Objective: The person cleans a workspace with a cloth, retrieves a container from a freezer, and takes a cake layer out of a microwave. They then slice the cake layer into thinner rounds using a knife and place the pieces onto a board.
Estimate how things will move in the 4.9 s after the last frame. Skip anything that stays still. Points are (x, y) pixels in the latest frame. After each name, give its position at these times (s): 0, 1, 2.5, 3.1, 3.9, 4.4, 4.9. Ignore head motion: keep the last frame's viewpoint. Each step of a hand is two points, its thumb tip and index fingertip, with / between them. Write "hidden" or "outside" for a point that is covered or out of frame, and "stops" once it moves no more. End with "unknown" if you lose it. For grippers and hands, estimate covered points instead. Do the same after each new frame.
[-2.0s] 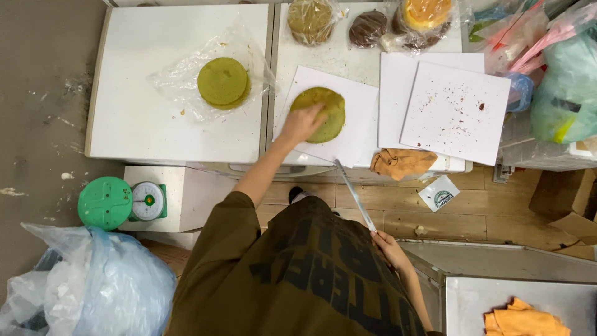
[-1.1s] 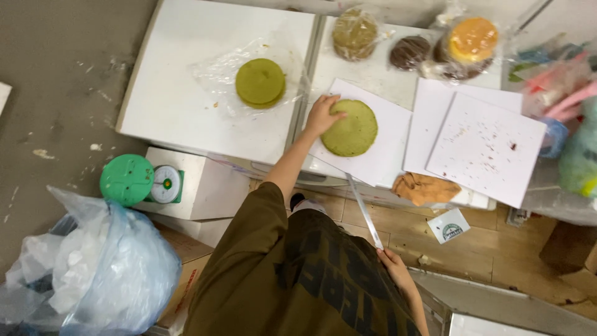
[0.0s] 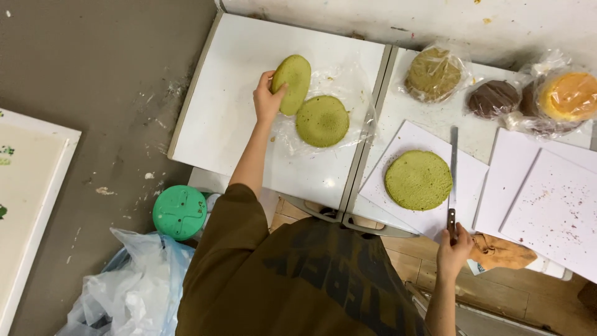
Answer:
green cake layer: (292, 84) (422, 185) stops
green cake layer: (323, 121) (323, 121) (244, 183) (332, 135) (337, 141) (337, 141) (335, 156)
clear plastic bag: (326, 110) (326, 110) (312, 128) (322, 157) (324, 162) (334, 158) (326, 152)
left hand: (288, 84)/(278, 73) (405, 159)/(405, 142) (228, 184)/(236, 175) (320, 145)/(328, 140) (245, 180)/(240, 155) (294, 156)/(285, 155) (316, 158)/(305, 147)
right hand: (447, 230)/(459, 224) (455, 265)/(464, 259) (290, 152)/(290, 151) (316, 206)/(304, 200) (340, 191)/(332, 172) (365, 181)/(368, 182) (346, 152)/(356, 149)

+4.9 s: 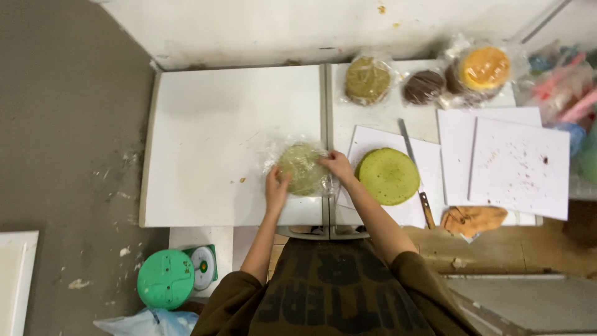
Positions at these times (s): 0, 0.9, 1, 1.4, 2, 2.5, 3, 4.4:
green cake layer: (389, 176) (389, 176) (389, 176) (389, 176) (390, 175) (376, 180) (368, 173) (368, 173)
green cake layer: (303, 169) (435, 191) (453, 190) (450, 93) (417, 102) stops
clear plastic bag: (298, 166) (412, 201) (431, 199) (439, 99) (421, 105) stops
white board with crumbs: (520, 167) (520, 167) (520, 167) (520, 167) (520, 167) (520, 167) (520, 167) outside
left hand: (289, 174)/(278, 166) (399, 179)/(394, 163) (421, 181)/(413, 157) (421, 100)/(413, 91) (378, 160)/(366, 147) (361, 175)/(349, 155) (400, 200)/(399, 188) (431, 210)/(416, 191)
right hand: (318, 162)/(327, 156) (437, 202)/(449, 182) (455, 203)/(473, 184) (543, 210)/(554, 193) (482, 217)/(476, 206) (432, 249)/(428, 239) (461, 283)/(462, 274) outside

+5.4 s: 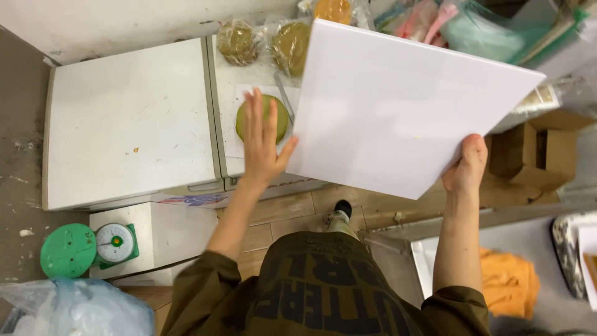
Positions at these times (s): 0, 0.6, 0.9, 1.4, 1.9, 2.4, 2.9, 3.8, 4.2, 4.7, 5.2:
large clean white board: (396, 110) (372, 135) (364, 148) (348, 164) (358, 155) (385, 158) (415, 166) (382, 207) (383, 189) (508, 189) (542, 185)
left hand: (299, 136)/(274, 100) (332, 274)/(362, 269) (339, 200)/(336, 161) (372, 196)/(375, 149) (379, 223)/(409, 198) (394, 190)/(403, 156) (357, 172)/(344, 135) (377, 147)/(376, 110) (427, 205)/(424, 158) (307, 140)/(277, 117) (414, 308)/(444, 307)
right hand: (475, 138)/(459, 123) (451, 167)/(434, 153) (447, 176)/(431, 162) (429, 173)/(418, 177) (442, 178)/(423, 174) (444, 203)/(432, 193) (460, 231)/(443, 226) (450, 234)/(432, 235) (458, 226)/(443, 224) (582, 273)/(572, 236) (581, 278)/(577, 243)

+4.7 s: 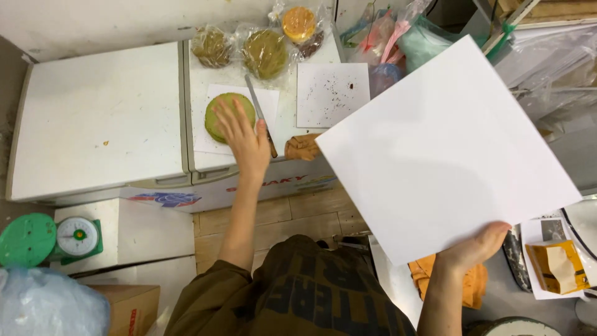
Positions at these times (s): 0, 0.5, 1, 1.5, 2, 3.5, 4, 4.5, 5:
green cake layer: (265, 53) (265, 53) (265, 53) (265, 53) (265, 53) (259, 28) (256, 33) stops
clear plastic bag: (266, 55) (266, 55) (266, 55) (266, 55) (266, 55) (257, 21) (256, 32) stops
large clean white board: (445, 154) (479, 152) (474, 216) (461, 251) (472, 194) (410, 112) (401, 106) (416, 143) (428, 141)
white board with crumbs: (333, 94) (333, 94) (333, 94) (333, 94) (333, 94) (333, 94) (333, 94) (333, 94) (328, 82)
small pale orange cloth: (302, 147) (302, 147) (312, 139) (326, 134) (334, 131) (330, 139) stops
left hand: (270, 118)/(242, 97) (372, 276)/(396, 270) (311, 160)/(317, 140) (321, 147)/(340, 138) (349, 143)/(353, 120) (255, 44)/(243, 44) (285, 67)/(281, 52) (319, 60)/(318, 44) (338, 132)/(349, 115)
right hand: (509, 224)/(505, 197) (514, 235)/(515, 207) (490, 303)/(504, 275) (470, 314)/(489, 299) (501, 254)/(509, 241) (432, 152)/(442, 152) (422, 147)/(431, 140) (423, 189)/(437, 183) (436, 192)/(449, 186)

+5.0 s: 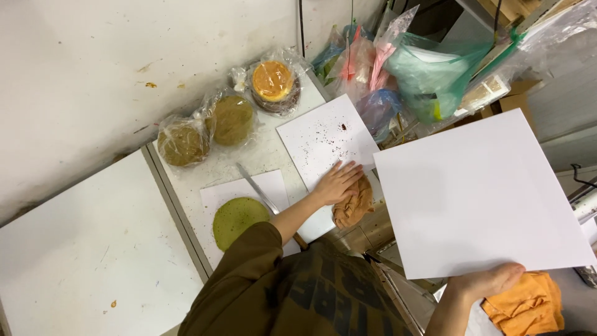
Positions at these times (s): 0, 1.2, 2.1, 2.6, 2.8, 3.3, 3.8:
large clean white board: (478, 199) (589, 205) outside outside outside outside outside
bright orange folded cloth: (524, 303) (524, 303) (524, 303) (560, 311) (563, 308) outside outside
left hand: (359, 194)/(362, 170) (404, 190)/(444, 184) (462, 277)/(458, 257) (478, 307)/(509, 305) (483, 305)/(508, 297) (492, 306)/(493, 295) (505, 326)/(497, 308)
right hand: (521, 267)/(523, 247) outside outside outside outside outside outside

